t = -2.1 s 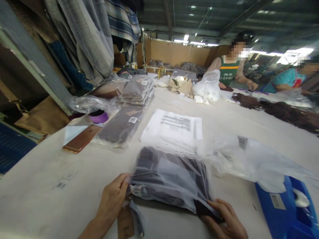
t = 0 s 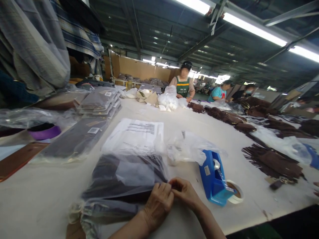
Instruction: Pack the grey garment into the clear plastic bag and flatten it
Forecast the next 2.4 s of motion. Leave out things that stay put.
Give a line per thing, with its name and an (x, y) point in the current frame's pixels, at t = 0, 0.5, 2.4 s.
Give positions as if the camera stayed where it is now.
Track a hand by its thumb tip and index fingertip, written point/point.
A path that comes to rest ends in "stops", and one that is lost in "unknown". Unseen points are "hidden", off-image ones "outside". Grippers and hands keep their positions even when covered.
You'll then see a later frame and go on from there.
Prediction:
left hand: (170, 194)/(171, 198) (168, 200)/(171, 198) (79, 195)/(82, 194)
right hand: (172, 193)/(169, 188) (172, 187)/(171, 184) (86, 232)/(99, 202)

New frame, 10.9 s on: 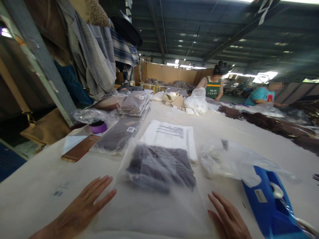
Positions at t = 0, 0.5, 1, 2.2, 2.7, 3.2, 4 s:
dark grey folded garment: (160, 169) (159, 168) (159, 169) (162, 174) (162, 176) (163, 178) (160, 182)
clear plastic bag: (157, 189) (155, 187) (156, 187) (162, 179) (162, 181) (162, 183) (159, 186)
left hand: (96, 201)/(114, 195) (106, 193)/(125, 190) (110, 194)/(123, 189) (116, 170)/(112, 181) (113, 188)/(110, 184) (106, 181)/(105, 182) (115, 182)/(113, 192)
right hand: (214, 217)/(211, 200) (196, 212)/(185, 196) (192, 207)/(186, 192) (204, 183)/(202, 183) unknown

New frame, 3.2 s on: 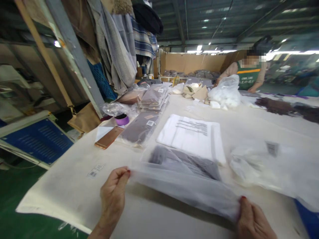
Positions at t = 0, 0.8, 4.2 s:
dark grey folded garment: (184, 179) (181, 182) (176, 182)
clear plastic bag: (183, 185) (179, 187) (171, 183)
left hand: (129, 172)/(128, 172) (137, 175)/(135, 183) (178, 190)/(180, 174)
right hand: (240, 200)/(235, 208) (235, 204)/(229, 208) unknown

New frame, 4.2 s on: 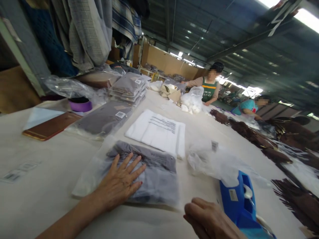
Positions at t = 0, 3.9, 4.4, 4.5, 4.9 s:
strip of clear tape: hidden outside outside outside (224, 228)

